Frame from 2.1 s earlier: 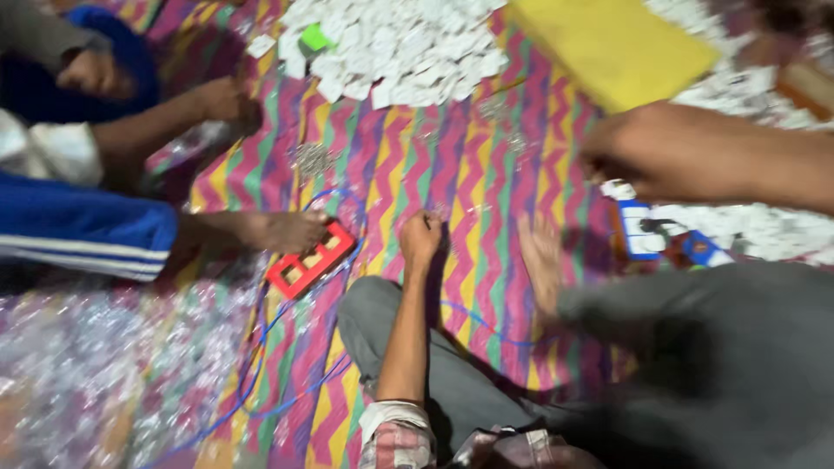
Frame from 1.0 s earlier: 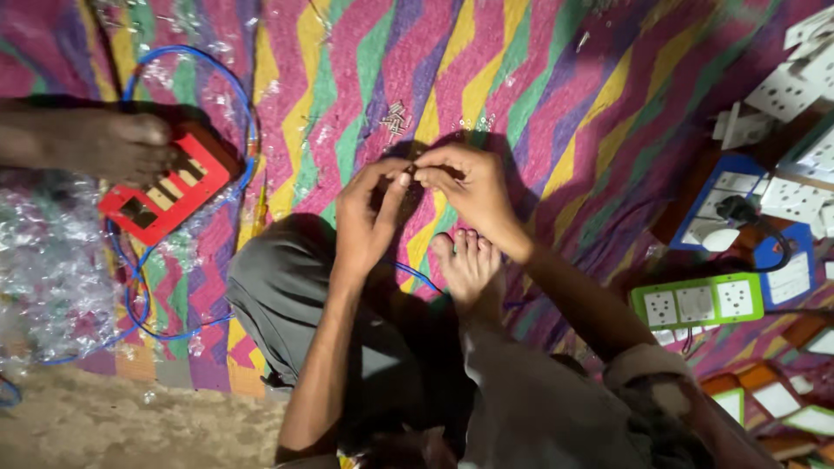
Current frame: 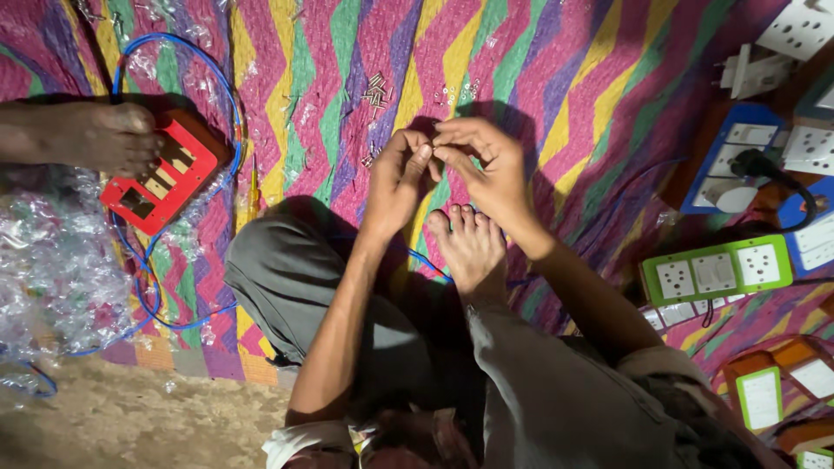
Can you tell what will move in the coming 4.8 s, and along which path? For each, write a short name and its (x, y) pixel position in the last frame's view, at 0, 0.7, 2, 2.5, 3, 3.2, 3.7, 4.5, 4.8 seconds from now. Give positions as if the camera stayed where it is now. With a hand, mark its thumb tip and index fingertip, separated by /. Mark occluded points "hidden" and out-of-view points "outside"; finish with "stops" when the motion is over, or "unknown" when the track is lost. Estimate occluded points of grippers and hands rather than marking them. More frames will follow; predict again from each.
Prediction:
small metal screw: (431, 147) (455, 150) hidden hidden hidden hidden hidden hidden hidden
small metal screw: hidden hidden hidden hidden (412, 179) (426, 169) (442, 141) (435, 141) (433, 139)
left hand: (427, 145)/(430, 153) (452, 149)/(453, 165) (294, 106)/(338, 127) (263, 98)/(313, 115) (308, 97)/(339, 118) (363, 104)/(375, 123) (439, 150)/(432, 138) (427, 152)/(425, 137) (424, 151)/(424, 137)
right hand: (440, 152)/(442, 128) (461, 159)/(467, 124) (415, 187)/(415, 158) (414, 196)/(391, 174) (416, 185)/(412, 172) (434, 172)/(432, 156) (453, 137)/(458, 118) (447, 140)/(441, 115) (447, 138)/(437, 115)

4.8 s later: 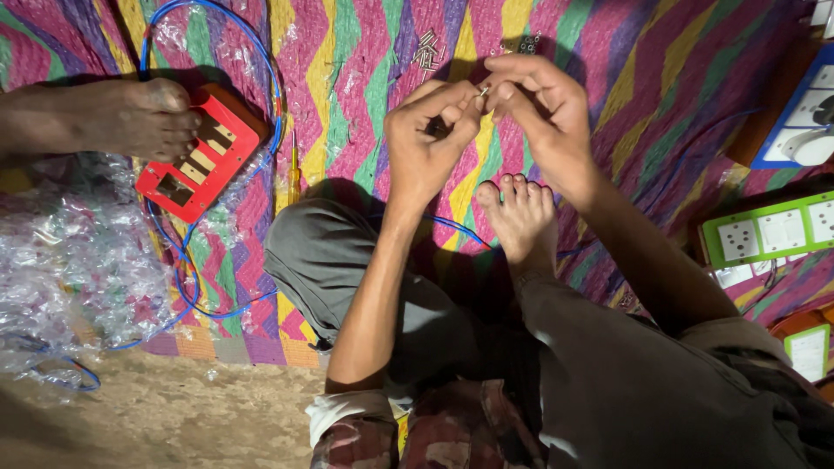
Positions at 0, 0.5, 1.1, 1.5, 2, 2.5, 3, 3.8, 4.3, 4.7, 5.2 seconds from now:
small metal screw: (485, 91) (484, 94) (476, 103) (472, 105) (465, 103) hidden hidden hidden hidden hidden hidden
left hand: (475, 105)/(476, 89) (475, 107)/(476, 94) (470, 96)/(462, 118) (467, 98)/(468, 126) (452, 88)/(453, 116) (394, 58)/(415, 84) (373, 51)/(398, 76) (482, 105)/(479, 81) (478, 109)/(476, 90) (488, 110)/(480, 104) (480, 96)/(482, 115)
right hand: (500, 90)/(490, 64) (497, 98)/(487, 71) (483, 111)/(482, 97) (479, 114)/(481, 102) (482, 112)/(480, 101) (494, 87)/(498, 71) (448, 131)/(451, 120) (498, 93)/(488, 93) (498, 97)/(491, 103) (498, 101)/(492, 95) (496, 103)/(496, 98)

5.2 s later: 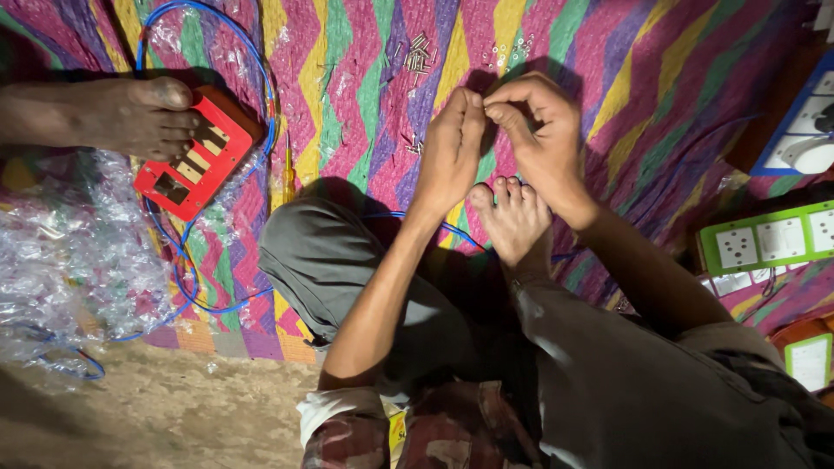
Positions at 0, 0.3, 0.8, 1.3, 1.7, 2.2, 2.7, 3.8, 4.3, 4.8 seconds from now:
left hand: (477, 99)/(479, 118) (478, 93)/(479, 116) (478, 98)/(478, 129) (484, 101)/(481, 121) (478, 92)/(478, 138) (482, 95)/(479, 125) (474, 91)/(471, 128) (364, 55)/(402, 85) (405, 60)/(419, 88) (481, 95)/(475, 84)
right hand: (493, 106)/(493, 101) (491, 107)/(493, 102) (493, 113)/(496, 111) (501, 110)/(502, 104) (490, 118)/(491, 108) (493, 119)/(503, 99) (490, 117)/(502, 99) (443, 141)/(447, 123) (453, 125)/(459, 116) (497, 91)/(492, 82)

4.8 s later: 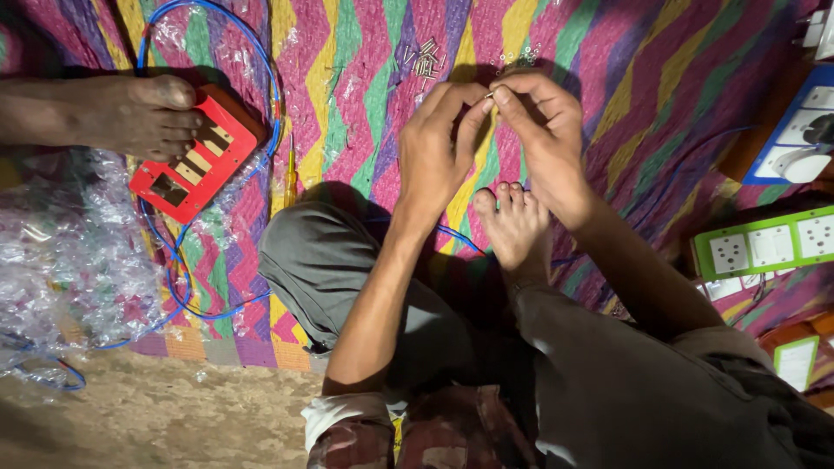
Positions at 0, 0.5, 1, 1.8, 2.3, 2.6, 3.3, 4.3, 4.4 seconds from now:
small metal screw: (490, 95) (494, 101) (489, 101) (489, 101) (480, 109) (478, 110) hidden hidden hidden
left hand: (487, 101)/(481, 90) (484, 108)/(486, 92) (479, 109)/(483, 94) (481, 108)/(483, 92) (474, 98)/(467, 120) (471, 96)/(470, 131) (403, 60)/(415, 96) (482, 100)/(479, 85) (482, 101)/(479, 84)
right hand: (501, 97)/(496, 89) (502, 101)/(495, 78) (499, 104)/(493, 77) (501, 101)/(495, 76) (487, 116)/(488, 103) (487, 116)/(489, 105) (469, 122)/(475, 104) (500, 93)/(496, 86) (499, 94)/(494, 86)

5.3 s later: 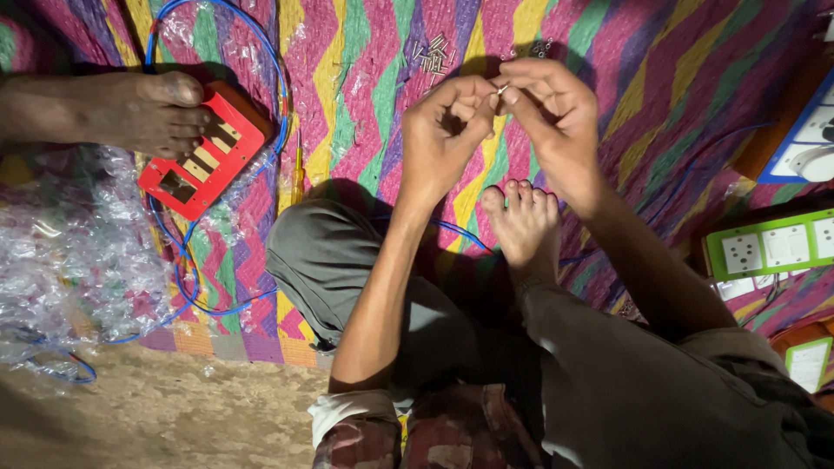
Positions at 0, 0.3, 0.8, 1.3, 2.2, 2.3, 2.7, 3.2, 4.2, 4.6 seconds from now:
small metal screw: (502, 90) (500, 91) (500, 93) (500, 90) (499, 93) (498, 95) (485, 101) hidden hidden (459, 114)
left hand: (494, 101)/(493, 93) (492, 101)/(492, 94) (492, 104)/(492, 97) (491, 103)/(491, 93) (491, 102)/(491, 95) (492, 105)/(492, 96) (480, 96)/(476, 108) (454, 93)/(452, 131) (443, 104)/(447, 125) (450, 99)/(457, 129)
right hand: (507, 94)/(504, 66) (507, 94)/(505, 67) (507, 97)/(506, 67) (509, 94)/(506, 67) (509, 97)/(502, 75) (506, 97)/(503, 77) (490, 108)/(492, 96) (472, 115)/(476, 101) (464, 115)/(468, 102) (468, 124)/(474, 112)

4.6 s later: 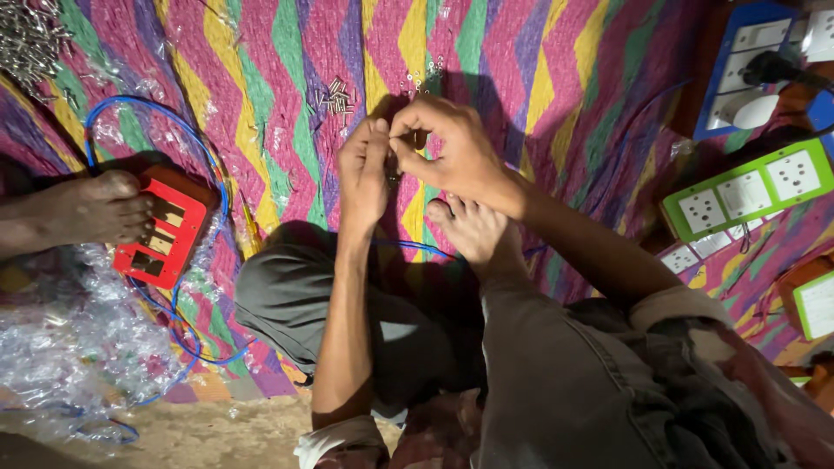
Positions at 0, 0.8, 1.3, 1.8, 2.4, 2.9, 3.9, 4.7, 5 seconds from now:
left hand: (378, 124)/(395, 149) (339, 107)/(330, 123) (293, 110)/(326, 131) (269, 120)/(320, 133) (376, 117)/(377, 118) (414, 132)/(412, 122) (401, 135)/(406, 124) stops
right hand: (399, 145)/(400, 133) (434, 92)/(434, 83) (416, 114)/(421, 112) (398, 176)/(393, 164) (412, 138)/(406, 126) (417, 128)/(418, 120) (418, 123)/(405, 108) stops

